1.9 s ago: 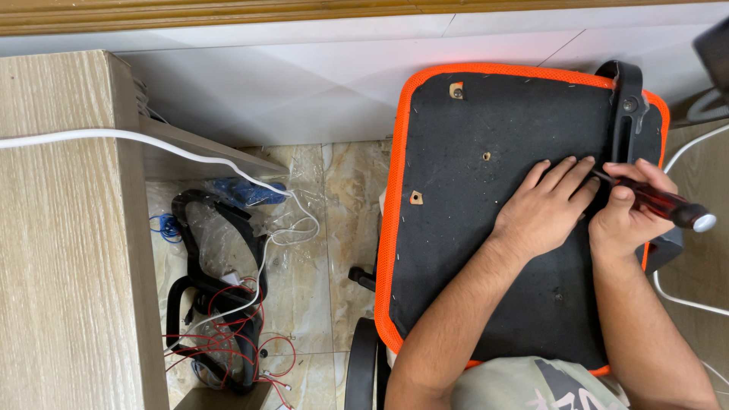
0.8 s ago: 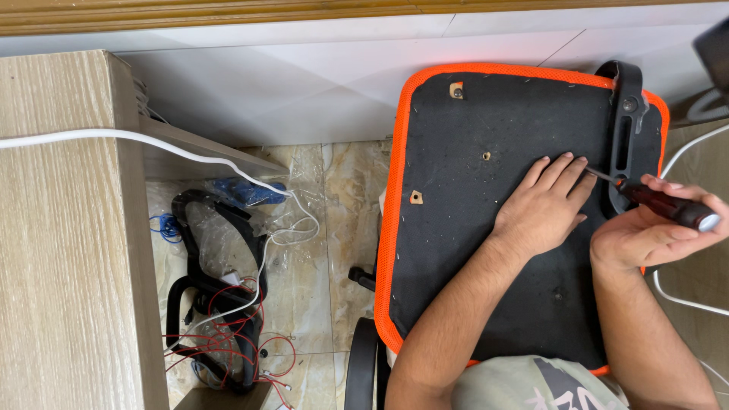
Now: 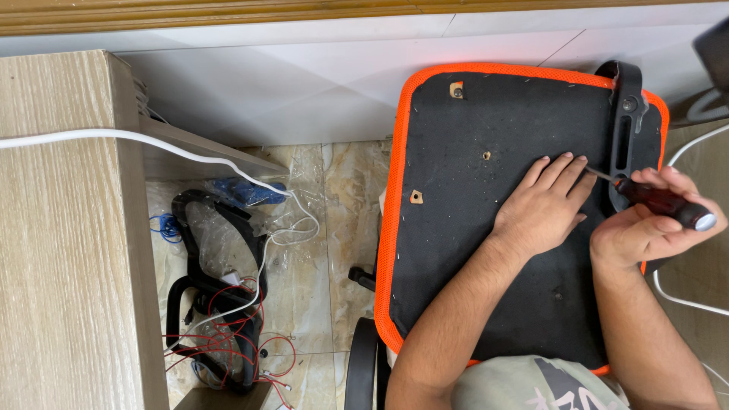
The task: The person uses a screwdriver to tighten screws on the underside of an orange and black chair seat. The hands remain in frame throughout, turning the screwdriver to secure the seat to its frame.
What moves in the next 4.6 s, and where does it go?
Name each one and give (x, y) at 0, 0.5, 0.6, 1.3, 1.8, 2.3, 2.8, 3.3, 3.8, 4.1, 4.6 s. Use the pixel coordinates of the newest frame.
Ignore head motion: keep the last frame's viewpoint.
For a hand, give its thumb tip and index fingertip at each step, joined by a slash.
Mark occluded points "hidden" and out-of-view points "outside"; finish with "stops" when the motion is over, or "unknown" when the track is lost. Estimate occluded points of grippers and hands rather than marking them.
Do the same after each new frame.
right hand: (669, 222)/(689, 196) (641, 220)/(684, 200) (640, 221)/(683, 201) (645, 213)/(696, 197) (653, 207)/(719, 194) (644, 214)/(701, 196) (668, 212)/(708, 188) (668, 211)/(700, 185) (671, 207)/(701, 186) (649, 205)/(702, 190) (646, 191)/(698, 184)

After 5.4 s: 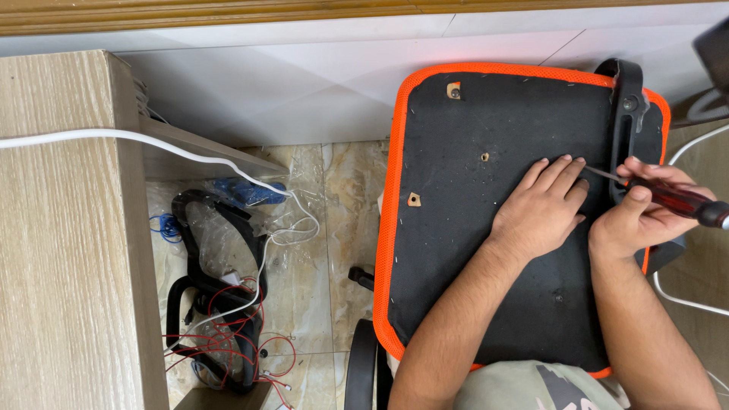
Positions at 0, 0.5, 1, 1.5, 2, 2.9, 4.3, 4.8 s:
right hand: (638, 188)/(679, 182) (642, 189)/(673, 176) (654, 189)/(669, 175) (656, 188)/(674, 174) (654, 186)/(681, 174) (655, 182)/(675, 170) (643, 185)/(675, 174) (635, 182)/(668, 174)

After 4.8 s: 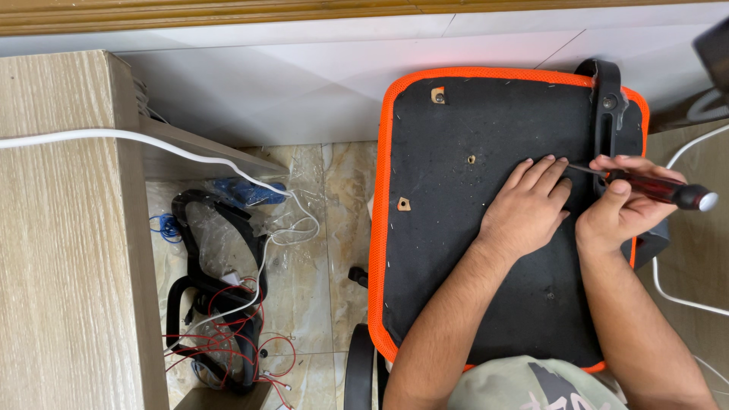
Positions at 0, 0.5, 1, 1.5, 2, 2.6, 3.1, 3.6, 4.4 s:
right hand: (622, 179)/(655, 170) (621, 177)/(653, 169) (628, 181)/(651, 166) (628, 181)/(652, 164) (629, 182)/(646, 166) (623, 179)/(643, 167) (611, 183)/(634, 169) (623, 181)/(641, 164) (617, 195)/(641, 179)

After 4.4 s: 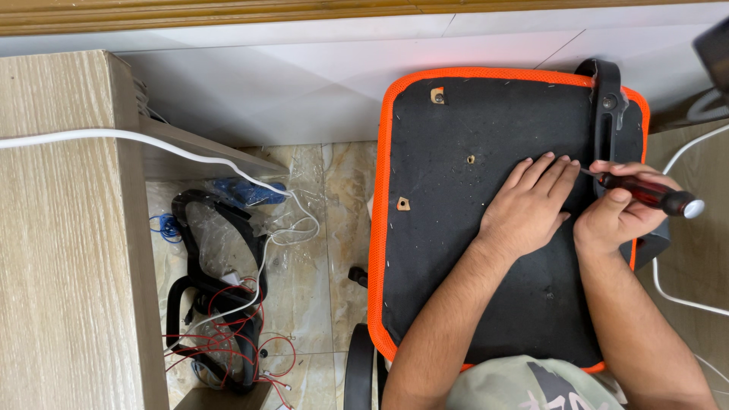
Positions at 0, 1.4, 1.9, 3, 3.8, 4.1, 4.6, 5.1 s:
right hand: (617, 195)/(641, 178) (625, 188)/(643, 170) (631, 187)/(645, 169) (620, 183)/(636, 168) (633, 184)/(649, 169) (616, 177)/(649, 170) (616, 182)/(647, 166) (624, 182)/(634, 166)

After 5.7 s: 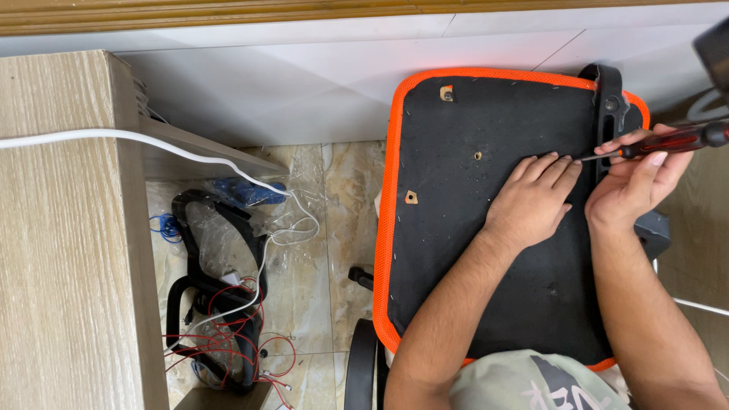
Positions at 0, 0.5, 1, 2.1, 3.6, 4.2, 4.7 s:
red and black screwdriver: (658, 143) (650, 142) (649, 143) (637, 152) (634, 164) (632, 156) (624, 158)
left hand: (570, 206)/(577, 162) (571, 207)/(576, 164) (569, 206)/(575, 165) (584, 167)/(590, 149) (573, 168)/(575, 161) (569, 171)/(573, 157) (566, 183)/(567, 156)
right hand: (658, 153)/(656, 134) (656, 150)/(648, 133) (661, 153)/(647, 132) (667, 166)/(633, 145) (603, 159)/(636, 151) (609, 161)/(632, 143) (606, 162)/(631, 146)

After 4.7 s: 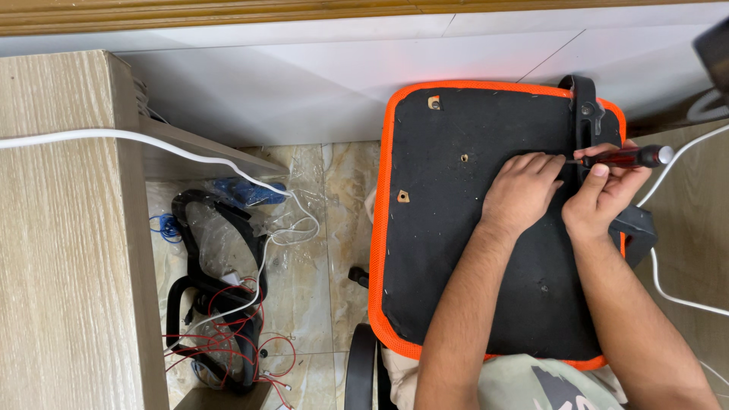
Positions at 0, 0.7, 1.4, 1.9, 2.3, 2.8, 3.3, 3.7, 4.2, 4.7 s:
red and black screwdriver: (616, 158) (613, 157) (619, 157) (624, 160) (616, 161) (663, 168) (604, 160) (665, 157) (660, 121) (656, 105)
left hand: (560, 184)/(560, 157) (551, 189)/(550, 162) (549, 191)/(552, 168) (542, 191)/(548, 171) (535, 191)/(539, 177) (539, 188)/(537, 184) (532, 185)/(528, 179) stops
right hand: (599, 163)/(622, 147) (595, 162)/(617, 145) (601, 160)/(623, 144) (605, 162)/(629, 148) (595, 163)/(629, 153) (663, 173)/(698, 159) (607, 161)/(624, 158) (683, 157)/(688, 152) (664, 120)/(677, 114) (650, 114)/(675, 91)

